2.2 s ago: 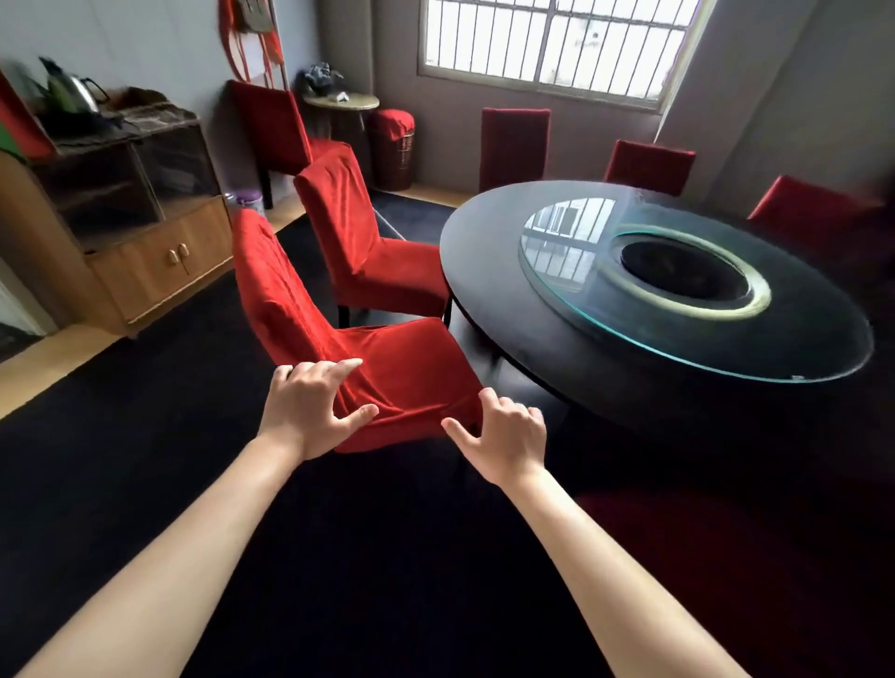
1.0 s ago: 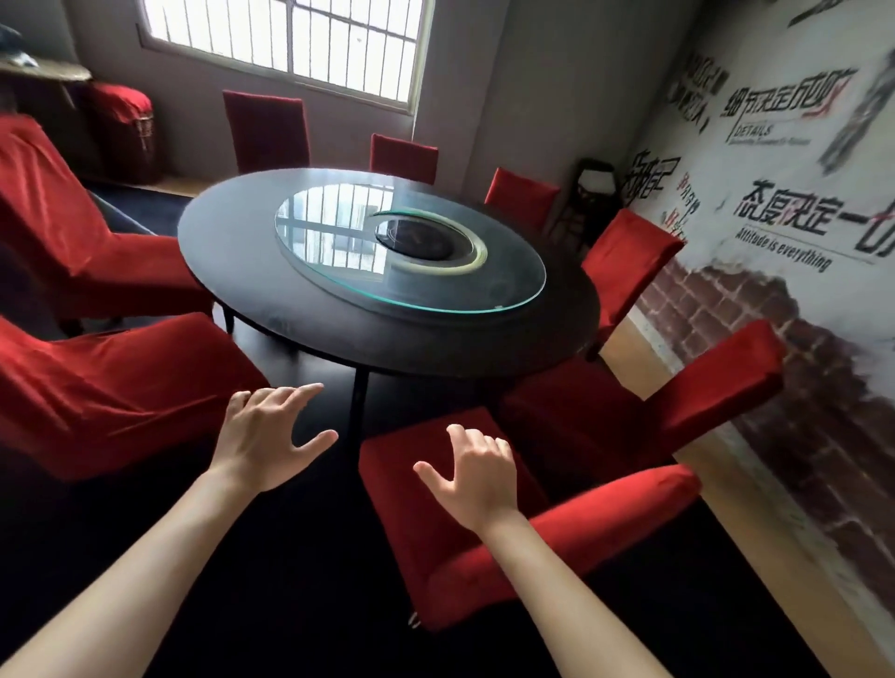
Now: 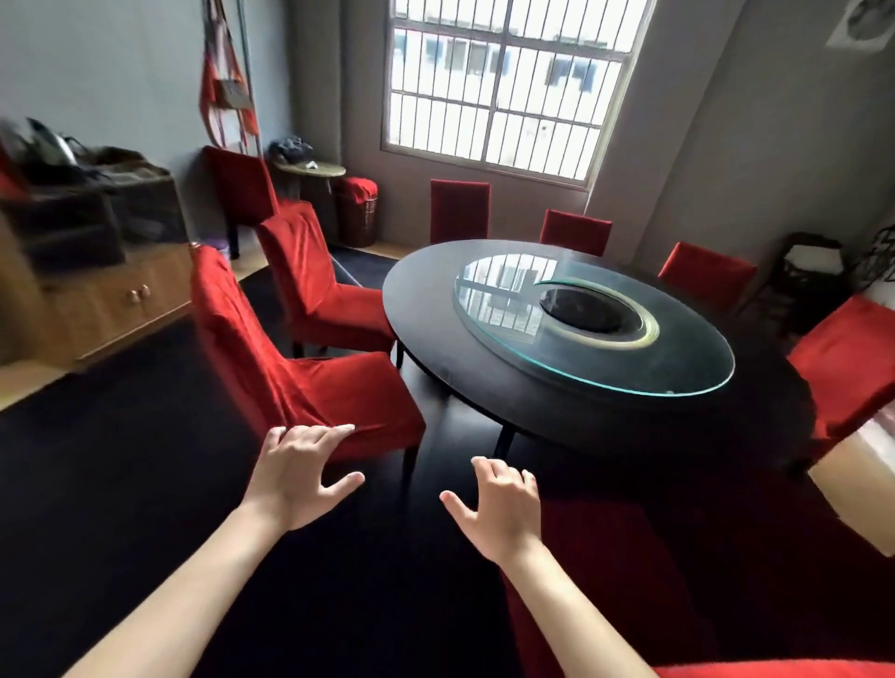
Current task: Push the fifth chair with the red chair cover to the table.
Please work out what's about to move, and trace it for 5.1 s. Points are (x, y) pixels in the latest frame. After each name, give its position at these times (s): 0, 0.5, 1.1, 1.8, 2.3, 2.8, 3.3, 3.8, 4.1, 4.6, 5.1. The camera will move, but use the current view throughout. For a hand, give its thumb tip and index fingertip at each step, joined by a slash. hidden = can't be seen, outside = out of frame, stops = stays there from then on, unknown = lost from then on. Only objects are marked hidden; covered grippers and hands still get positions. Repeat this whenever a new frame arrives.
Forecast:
chair with red cover: (301, 380) (301, 380) (301, 380) (293, 372) (304, 378) (314, 389) (318, 397) (321, 409) (337, 418) (345, 421) (348, 424)
left hand: (363, 471)/(352, 421) (139, 394)/(136, 368) (179, 288)/(181, 263) (199, 274)/(226, 275) (209, 283)/(236, 286) (213, 291)/(222, 289) (218, 294)/(218, 291) (220, 299)/(223, 294) (233, 308)/(233, 307) (240, 311)/(238, 310) (243, 314)/(240, 311)
right hand: (442, 487)/(471, 455) (233, 410)/(278, 391) (211, 290)/(250, 288) (200, 297)/(235, 311) (204, 301)/(224, 314) (206, 309)/(225, 324) (213, 313)/(236, 325) (208, 318)/(230, 334) (230, 333)/(255, 345) (239, 337)/(264, 349) (238, 336)/(263, 349)

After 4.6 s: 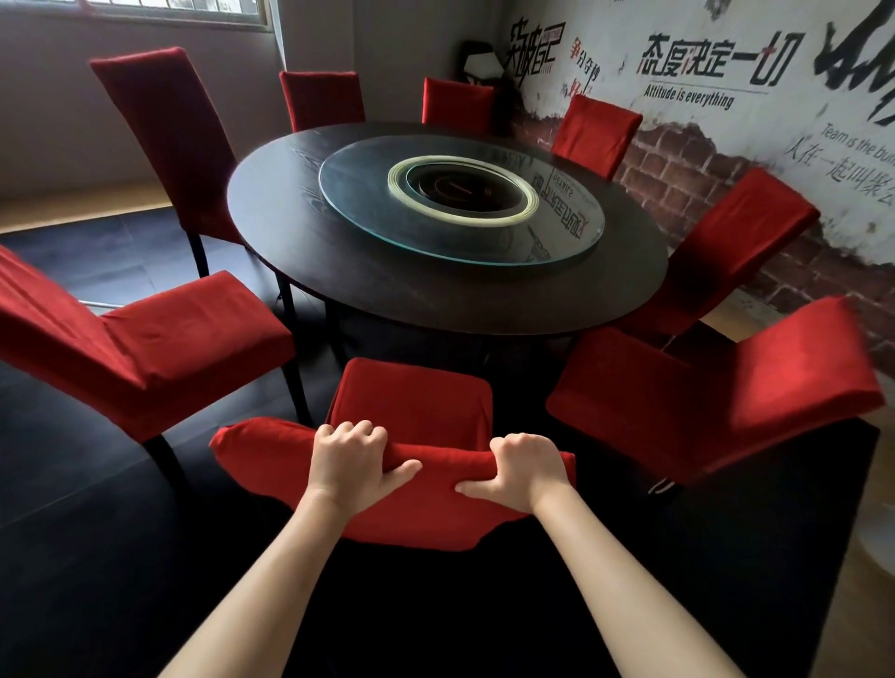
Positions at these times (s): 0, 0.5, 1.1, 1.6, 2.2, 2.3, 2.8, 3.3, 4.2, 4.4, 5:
chair with red cover: (408, 454) (411, 453) (408, 454) (238, 392) stops
chair with red cover: (137, 350) (137, 350) (137, 350) (137, 350) (137, 350) (137, 350) (137, 350) (137, 350) (147, 328) (154, 329) (184, 326)
left hand: (417, 455)/(367, 460) (415, 455)/(367, 459) (414, 457)/(366, 461) (284, 386)/(247, 374) outside outside outside outside outside outside (10, 253)/(33, 257)
right hand: (455, 485)/(504, 463) (454, 485)/(504, 464) (454, 484)/(503, 463) (345, 421)/(379, 393) (22, 390)/(90, 358) outside/(50, 355) outside outside outside/(10, 297) outside/(15, 298) outside/(67, 289)

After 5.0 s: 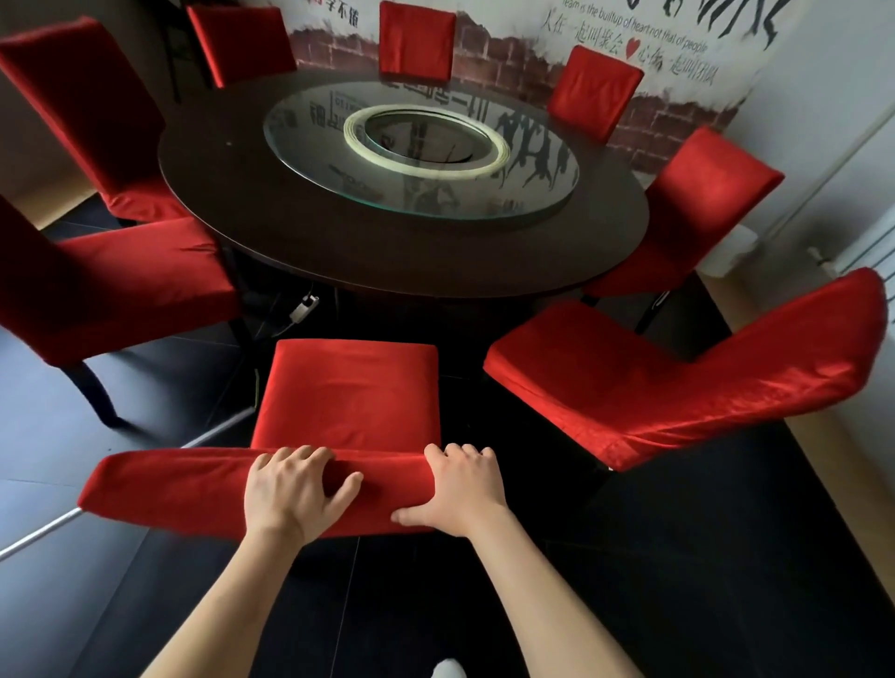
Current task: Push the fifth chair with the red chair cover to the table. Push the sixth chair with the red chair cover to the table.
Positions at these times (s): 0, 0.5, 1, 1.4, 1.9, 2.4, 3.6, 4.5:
chair with red cover: (324, 445) (325, 446) (328, 450) (330, 452) (326, 453) outside stops
left hand: (357, 470)/(324, 466) (355, 475)/(317, 486) (347, 484)/(310, 497) (347, 491)/(306, 512) (344, 488)/(307, 502) (167, 536)/(143, 510) outside outside
right hand: (390, 515)/(434, 452) (389, 518)/(431, 461) (381, 533)/(427, 476) (385, 535)/(430, 485) (389, 519)/(430, 473) (324, 516)/(360, 463) outside outside

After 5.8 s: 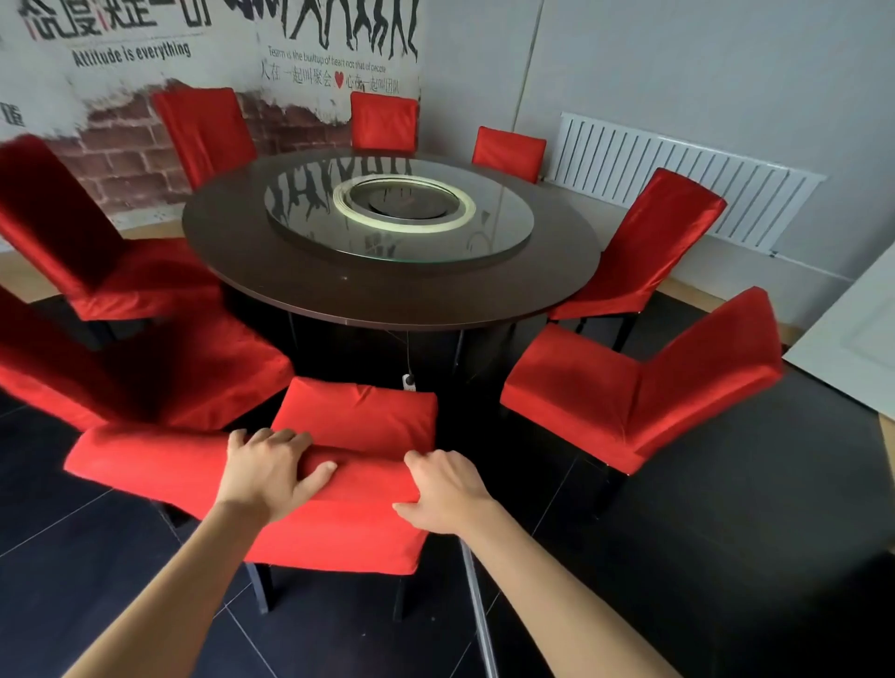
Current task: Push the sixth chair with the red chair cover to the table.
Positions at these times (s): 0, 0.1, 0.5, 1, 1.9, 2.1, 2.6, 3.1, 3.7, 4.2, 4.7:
chair with red cover: (322, 475) (326, 477) (336, 483) (354, 482) (395, 481) (392, 483) (391, 489) (393, 489) (393, 489) (402, 492) (396, 514)
left hand: (340, 451)/(298, 465) (346, 447)/(299, 470) (353, 450)/(311, 476) (373, 449)/(335, 469) (436, 460)/(401, 472) (425, 456)/(384, 477) (428, 459)/(383, 492) (425, 458)/(384, 492) (412, 465)/(377, 494) (406, 474)/(375, 498) (121, 451)/(99, 441)
right hand: (394, 496)/(416, 469) (402, 499)/(424, 471) (418, 509)/(440, 481) (434, 513)/(459, 488) (508, 505)/(500, 438) (496, 492)/(499, 448) (501, 509)/(509, 473) (494, 510)/(498, 467) (487, 514)/(492, 466) (485, 529)/(488, 463) (258, 468)/(278, 400)

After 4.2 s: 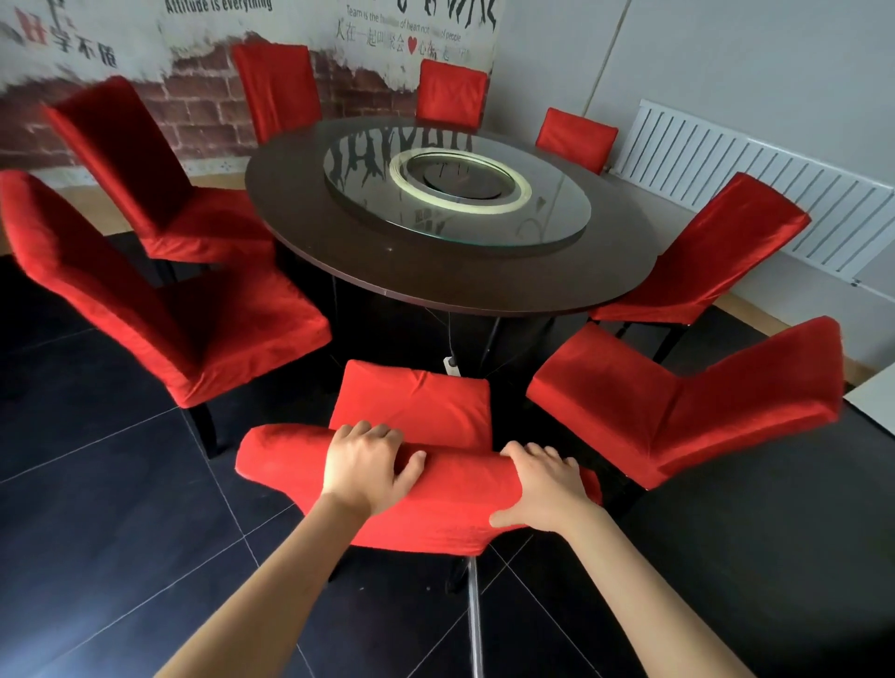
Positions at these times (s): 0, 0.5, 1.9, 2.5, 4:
chair with red cover: (415, 464) (406, 484) stops
left hand: (418, 449)/(387, 466) (166, 383)/(149, 371) outside/(13, 177) (11, 206)/(55, 222) (20, 220)/(42, 225)
right hand: (487, 515)/(501, 452) (283, 419)/(309, 359) outside/(59, 217) (24, 243)/(78, 248) (11, 267)/(50, 268)

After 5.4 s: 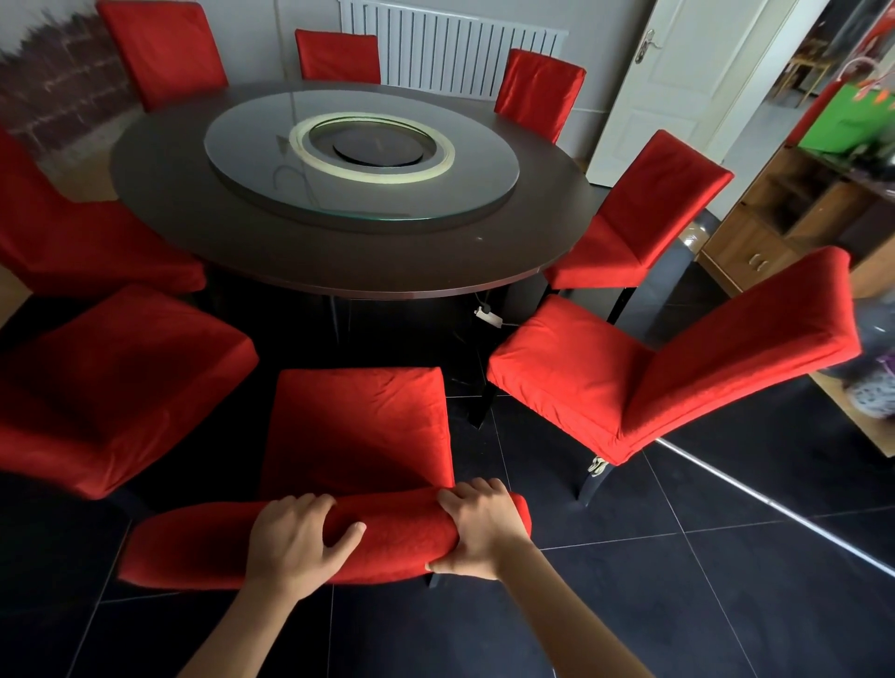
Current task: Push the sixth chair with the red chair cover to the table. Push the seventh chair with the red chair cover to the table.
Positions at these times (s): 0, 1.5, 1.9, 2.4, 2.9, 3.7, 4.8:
chair with red cover: (347, 482) (351, 480) (338, 462) stops
chair with red cover: (109, 391) (109, 391) (109, 391) (109, 391) (109, 391) outside outside
left hand: (358, 519)/(324, 525) (348, 514)/(320, 484) (90, 517)/(73, 507) outside outside outside outside
right hand: (429, 563)/(442, 506) (423, 557)/(432, 486) (254, 472)/(270, 424) outside outside outside outside

